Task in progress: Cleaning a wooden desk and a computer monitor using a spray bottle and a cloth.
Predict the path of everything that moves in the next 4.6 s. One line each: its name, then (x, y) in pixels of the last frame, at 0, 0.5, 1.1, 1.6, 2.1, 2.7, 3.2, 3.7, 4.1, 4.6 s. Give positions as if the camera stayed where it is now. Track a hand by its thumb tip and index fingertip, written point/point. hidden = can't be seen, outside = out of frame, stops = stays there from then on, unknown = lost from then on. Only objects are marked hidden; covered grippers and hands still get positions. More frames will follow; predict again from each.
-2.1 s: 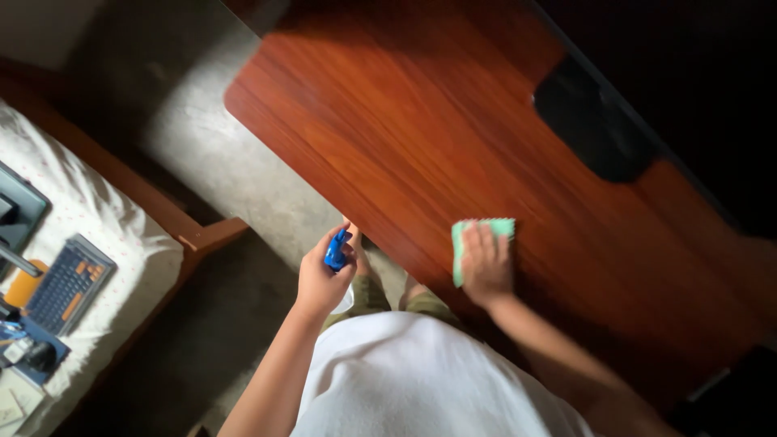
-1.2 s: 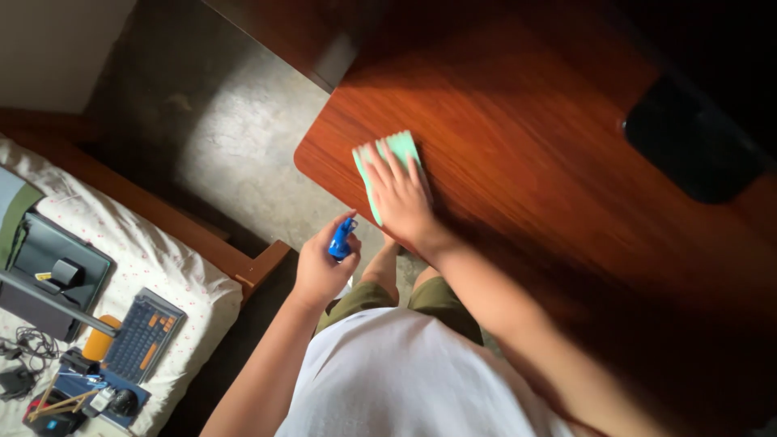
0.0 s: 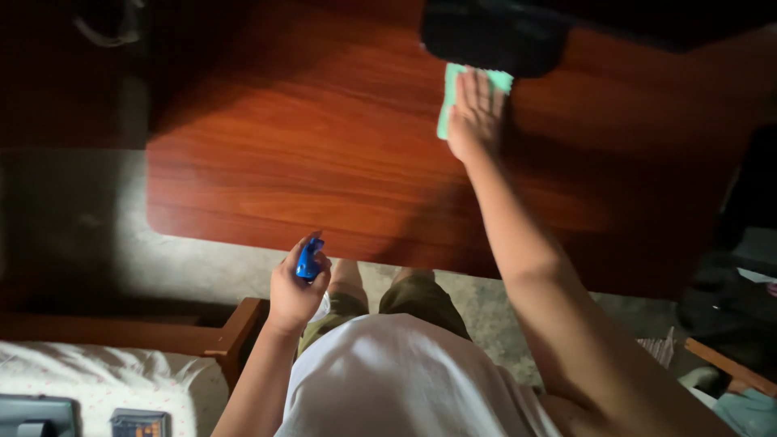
clear spray bottle with blue trigger: (312, 273) (389, 264) (399, 259) (364, 240) (335, 230) (332, 233) (335, 233) (286, 262) (294, 205) (351, 186)
green and pink cleaning cloth: (471, 102) (522, 112) (507, 103) (515, 69) (487, 63) (435, 21) (374, 201) (378, 28) (382, 192) (451, 189)
left hand: (323, 269)/(317, 235) (397, 260)/(391, 224) (406, 256)/(397, 222) (376, 233)/(369, 199) (346, 222)/(338, 191) (343, 223)/(332, 193) (346, 230)/(334, 192) (296, 252)/(281, 220) (308, 197)/(293, 163) (364, 155)/(349, 151)
right hand: (455, 108)/(463, 73) (513, 114)/(535, 92) (516, 112)/(525, 92) (498, 54)/(517, 26) (457, 68)/(481, 28) (396, 12)/(412, 4) (360, 211)/(350, 189) (351, 40)/(364, 14) (376, 202)/(367, 185) (437, 198)/(437, 174)

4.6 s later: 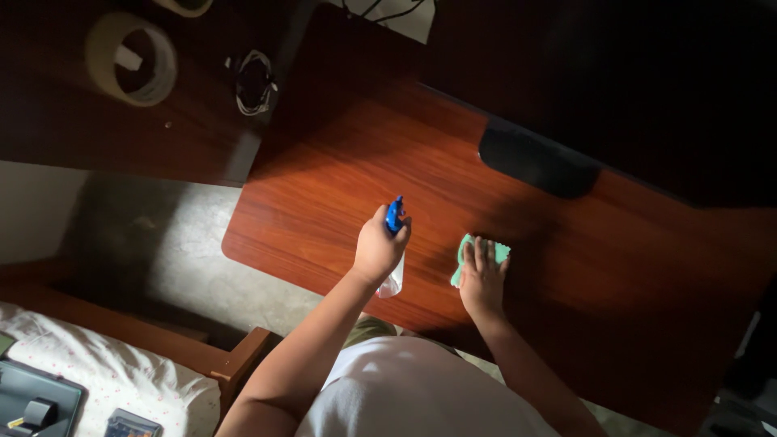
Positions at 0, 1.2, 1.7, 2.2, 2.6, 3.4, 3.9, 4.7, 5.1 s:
clear spray bottle with blue trigger: (392, 245) (384, 233) (342, 275) (301, 257) (276, 246) (279, 248) (271, 252) (251, 269) (247, 275)
green and pink cleaning cloth: (480, 260) (481, 257) (453, 242) (384, 83) (436, 123) (440, 60) (340, 13) (326, 144) (271, 162)
left hand: (409, 221)/(397, 214) (369, 194)/(370, 196) (341, 244)/(334, 225) (305, 233)/(300, 208) (281, 221)/(279, 201) (281, 221)/(279, 201) (273, 230)/(269, 208) (250, 254)/(247, 226) (245, 265)/(240, 235)
right hand: (465, 266)/(469, 244) (465, 266)/(466, 242) (432, 248)/(439, 220) (367, 116)/(375, 90) (410, 120)/(426, 97) (421, 60)/(440, 45) (318, 24)/outside (316, 164)/(314, 152) (269, 181)/(262, 163)

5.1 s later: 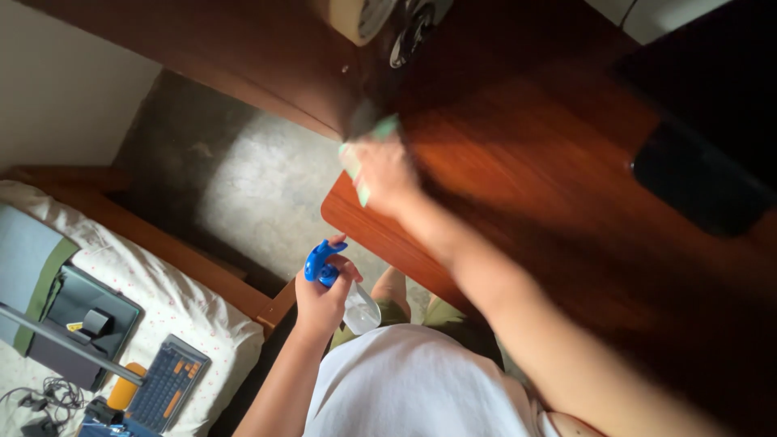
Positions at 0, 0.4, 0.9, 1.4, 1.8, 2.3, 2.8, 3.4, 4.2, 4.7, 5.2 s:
clear spray bottle with blue trigger: (344, 288) (344, 292) (351, 299) (357, 318) (378, 328) (403, 359) (472, 383) (416, 347) (445, 281) (451, 289) (436, 291)
green and pink cleaning cloth: (370, 155) (485, 187) (384, 236) (497, 158) (517, 215) (462, 285) (612, 371) (474, 283) (621, 282) (667, 221) (581, 128)
left hand: (343, 276)/(342, 241) (347, 277)/(347, 243) (355, 283)/(356, 249) (358, 304)/(358, 270) (380, 310)/(379, 280) (406, 341)/(405, 309) (484, 368)/(489, 335) (423, 331)/(427, 301) (461, 266)/(469, 238) (463, 272)/(467, 249) (450, 274)/(446, 248)
right hand: (365, 176)/(360, 155) (472, 170)/(485, 156) (385, 242)/(378, 218) (495, 158)/(506, 144) (498, 215)/(500, 196) (448, 300)/(446, 272) (585, 361)/(611, 346) (451, 292)/(460, 264) (608, 275)/(628, 264) (650, 197)/(674, 195) (548, 105)/(569, 104)

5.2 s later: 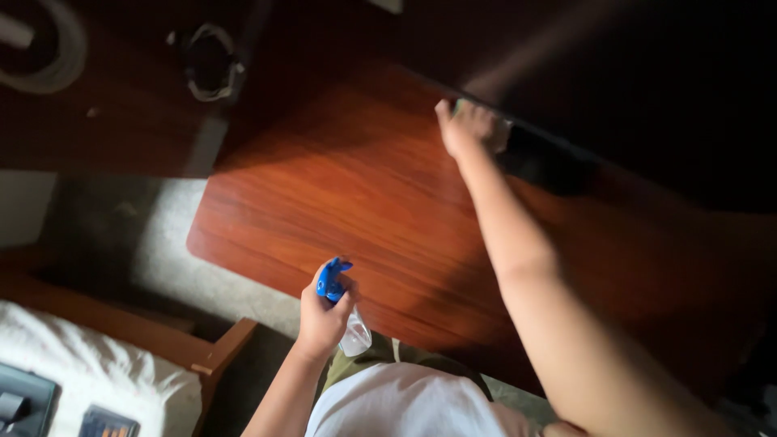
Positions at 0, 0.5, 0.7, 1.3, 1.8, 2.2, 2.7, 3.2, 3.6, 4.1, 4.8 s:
clear spray bottle with blue trigger: (344, 308) (355, 306) (378, 314) (375, 332) (275, 342) (198, 356) (183, 359) (266, 358) (371, 398) (430, 436) outside
green and pink cleaning cloth: (478, 124) (471, 174) (560, 218) (555, 237) (444, 122) (343, 106) (246, 241) (389, 297) (520, 345) (595, 371) (566, 360)
left hand: (356, 289)/(350, 263) (363, 285)/(358, 258) (391, 293)/(386, 266) (386, 313)/(382, 284) (282, 327)/(278, 294) (203, 339)/(199, 307) (188, 344)/(188, 306) (284, 344)/(287, 312) (390, 385)/(396, 356) (449, 420)/(453, 391) (438, 423)/(440, 406)
right hand: (441, 107)/(465, 102) (432, 172)/(467, 144) (526, 208)/(560, 191) (517, 226)/(549, 210) (405, 128)/(436, 96) (310, 130)/(327, 99) (232, 266)/(207, 245) (373, 317)/(366, 290) (489, 340)/(510, 320) (579, 354)/(604, 370) (575, 360)/(583, 380)

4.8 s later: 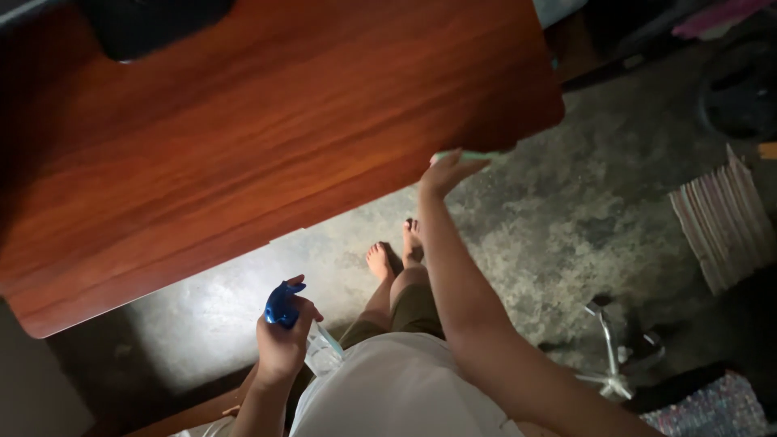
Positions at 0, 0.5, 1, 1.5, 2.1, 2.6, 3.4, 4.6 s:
clear spray bottle with blue trigger: (303, 330) (371, 321) (486, 312) (611, 324) (587, 337) (589, 340) (608, 326) (562, 326)
green and pink cleaning cloth: (466, 158) (448, 166) (513, 171) (593, 243) (570, 265) (578, 273) (608, 269) (609, 119)
left hand: (313, 305)/(307, 291) (386, 300)/(380, 274) (498, 295)/(486, 269) (630, 317)/(608, 285) (606, 338)/(587, 328) (603, 343)/(585, 329) (615, 336)/(608, 312) (572, 324)/(562, 293)
right hand: (470, 150)/(495, 160) (484, 145)/(470, 139) (544, 143)/(524, 133) (611, 212)/(572, 228) (592, 244)/(550, 252) (601, 252)/(560, 258) (632, 246)/(592, 257) (629, 107)/(641, 109)

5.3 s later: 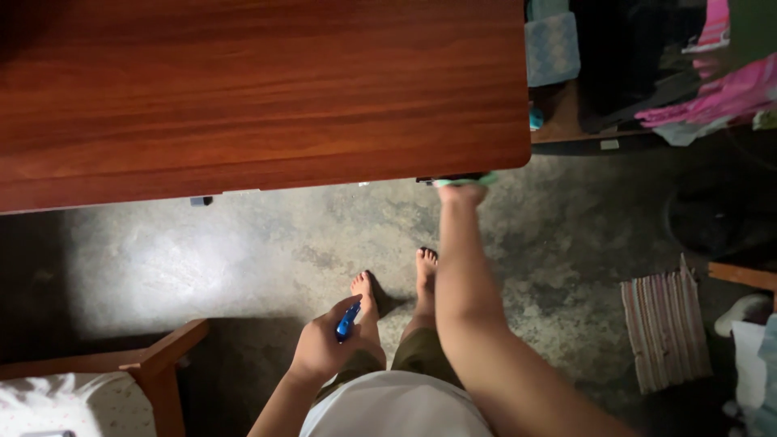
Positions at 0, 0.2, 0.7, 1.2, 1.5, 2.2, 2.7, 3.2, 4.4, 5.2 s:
clear spray bottle with blue trigger: (344, 329) (349, 328) (342, 336) (350, 321) (357, 326) (360, 325) (371, 321) (382, 337) (418, 309) (382, 222)
green and pink cleaning cloth: (464, 181) (410, 185) (410, 195) (431, 191) (479, 190) (448, 194) (428, 228) (400, 186) (480, 164) (439, 118)
left hand: (357, 330)/(356, 298) (362, 328)/(360, 297) (355, 330)/(348, 301) (360, 323)/(351, 293) (367, 329)/(358, 296) (370, 327)/(366, 298) (382, 323)/(374, 294) (392, 336)/(374, 311) (429, 310)/(422, 281) (394, 224)/(389, 193)
right hand: (484, 161)/(469, 138) (434, 163)/(422, 148) (432, 172)/(414, 162) (437, 180)/(427, 179) (476, 184)/(469, 179) (446, 197)/(448, 174) (441, 223)/(432, 218) (418, 202)/(399, 191) (459, 188)/(460, 158) (431, 135)/(430, 99)

